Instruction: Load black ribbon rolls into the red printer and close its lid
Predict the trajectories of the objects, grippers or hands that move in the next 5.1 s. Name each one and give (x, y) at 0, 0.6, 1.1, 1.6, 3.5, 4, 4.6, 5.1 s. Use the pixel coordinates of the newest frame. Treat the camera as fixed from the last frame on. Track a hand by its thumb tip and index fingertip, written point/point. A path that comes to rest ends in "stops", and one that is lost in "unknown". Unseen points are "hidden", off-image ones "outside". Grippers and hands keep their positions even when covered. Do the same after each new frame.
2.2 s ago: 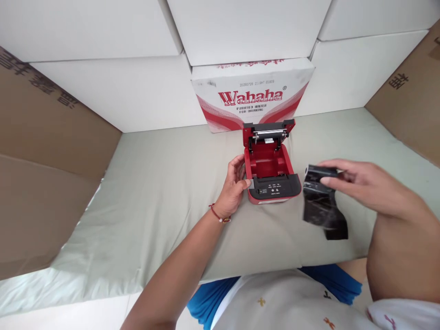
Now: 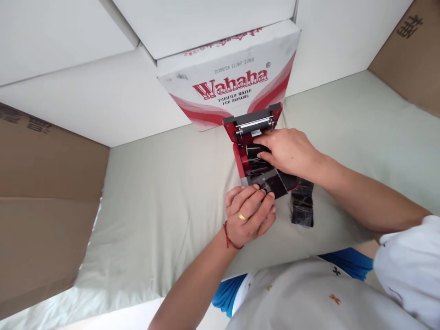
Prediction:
red printer's hinged black lid: (253, 123) (250, 125) (257, 147) (258, 150) (254, 123) stops
black ribbon roll with longer tail: (258, 153) (264, 155) (274, 177) (270, 178) (257, 158) (333, 166) stops
black ribbon roll with crinkled tail: (302, 194) (302, 194) (302, 194) (302, 194) (302, 194) (302, 194) (293, 161) (258, 155)
left hand: (271, 206)/(279, 197) (262, 200)/(270, 196) (259, 198)/(271, 196) (257, 199)/(268, 193) (245, 179)/(235, 148) (245, 179)/(234, 148) (240, 180)/(231, 153) (272, 208)/(277, 190)
right hand: (260, 151)/(252, 145) (271, 128)/(254, 111) (283, 155)/(271, 167) (284, 166)/(285, 178) (266, 159)/(262, 154) (334, 161)/(325, 158) (301, 173)/(286, 159) (264, 152)/(260, 150)

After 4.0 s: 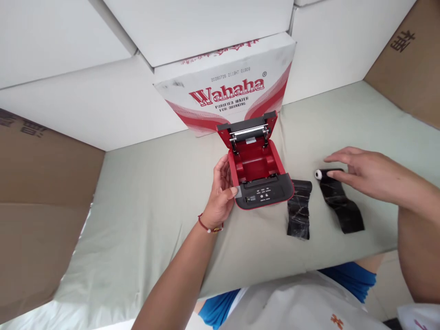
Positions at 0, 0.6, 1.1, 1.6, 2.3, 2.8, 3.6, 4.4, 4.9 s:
red printer's hinged black lid: (247, 131) (247, 131) (247, 131) (246, 133) (252, 157) (249, 132) stops
black ribbon roll with crinkled tail: (300, 191) (287, 171) (254, 162) (252, 166) (258, 189) (259, 189) (253, 168) (254, 169) (267, 180)
left hand: (238, 188)/(229, 156) (233, 189)/(225, 161) (265, 219)/(269, 202) (263, 212)/(277, 198) (261, 211)/(273, 204) (235, 189)/(221, 163) (239, 189)/(229, 158) stops
right hand: (330, 170)/(322, 167) (295, 184)/(280, 168) (259, 160)/(255, 158) (258, 121)/(249, 108) (268, 187)/(260, 169) (263, 214)/(254, 197) (262, 163)/(255, 164) (260, 163)/(257, 165) unknown

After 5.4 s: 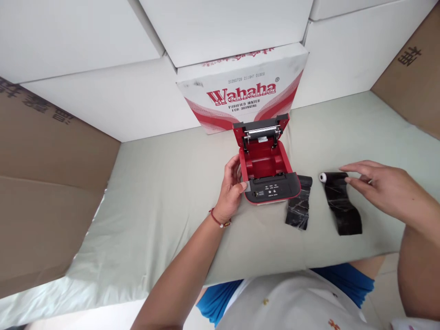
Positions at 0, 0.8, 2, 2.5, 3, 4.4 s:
red printer's hinged black lid: (261, 131) (261, 131) (261, 131) (260, 155) hidden (262, 139)
black ribbon roll with longer tail: (334, 179) hidden (259, 164) (271, 184) (267, 187) (265, 171)
left hand: (247, 182)/(242, 155) (246, 183)/(241, 157) (263, 205)/(272, 197) (258, 204)/(273, 198) (258, 202)/(275, 197) (249, 186)/(229, 150)

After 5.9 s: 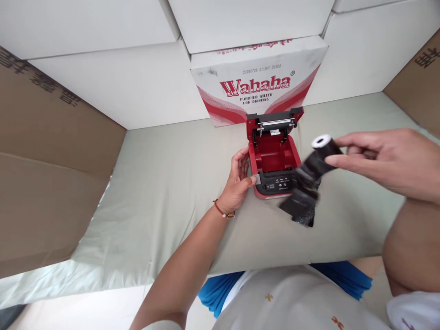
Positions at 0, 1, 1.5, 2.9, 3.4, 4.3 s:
red printer's hinged black lid: (274, 124) (274, 124) (274, 124) (273, 148) (275, 149) (273, 123)
black ribbon roll with longer tail: (326, 151) (339, 199) stops
black ribbon roll with crinkled tail: (307, 213) (323, 167) (279, 150) (275, 180) (276, 180) (298, 201)
left hand: (258, 179)/(249, 150) (257, 179)/(249, 151) (255, 182)/(249, 162) (284, 204)/(290, 195) (277, 205)/(290, 195) (259, 176)/(245, 146)
right hand: (322, 158)/(325, 156) (322, 174)/(311, 162) (276, 152)/(266, 144) (283, 169)/(275, 161) (284, 177)/(276, 163) (282, 206)/(270, 194)

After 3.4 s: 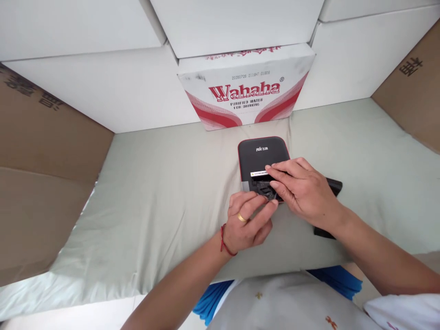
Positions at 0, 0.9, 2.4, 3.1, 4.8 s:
red printer's hinged black lid: (263, 156) (262, 129) stops
black ribbon roll with longer tail: (331, 189) (331, 189) (326, 185) (362, 171) (255, 170)
black ribbon roll with crinkled tail: (264, 188) (280, 220) stops
left hand: (265, 212)/(277, 203) (247, 183)/(234, 151) (247, 185)/(240, 159) (247, 186)/(241, 159) (263, 211)/(265, 189)
right hand: (272, 184)/(265, 169) (270, 214)/(257, 202) (320, 179)/(315, 175) (361, 183)/(354, 165) (285, 134)/(269, 107)

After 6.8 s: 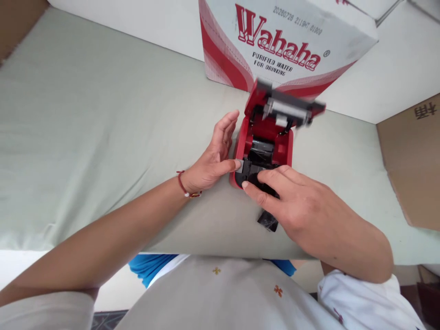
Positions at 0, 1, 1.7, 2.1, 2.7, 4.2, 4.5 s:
black ribbon roll with longer tail: (262, 148) (272, 145) (299, 205) (301, 200) (305, 188) stops
black ribbon roll with crinkled tail: (269, 219) (269, 219) (269, 219) (301, 170) (267, 134) (262, 174) (262, 174)
left hand: (244, 169)/(239, 115) (243, 166)/(245, 122) (242, 165)/(245, 121) (241, 163)/(245, 122) (261, 202)/(273, 196) (238, 168)/(235, 137) (241, 165)/(233, 112)
right hand: (280, 201)/(245, 185) (280, 156)/(277, 143) (286, 189)/(282, 187) (310, 183)/(305, 164) (268, 139)/(267, 122) (255, 200)/(246, 178) (256, 203)/(244, 188)

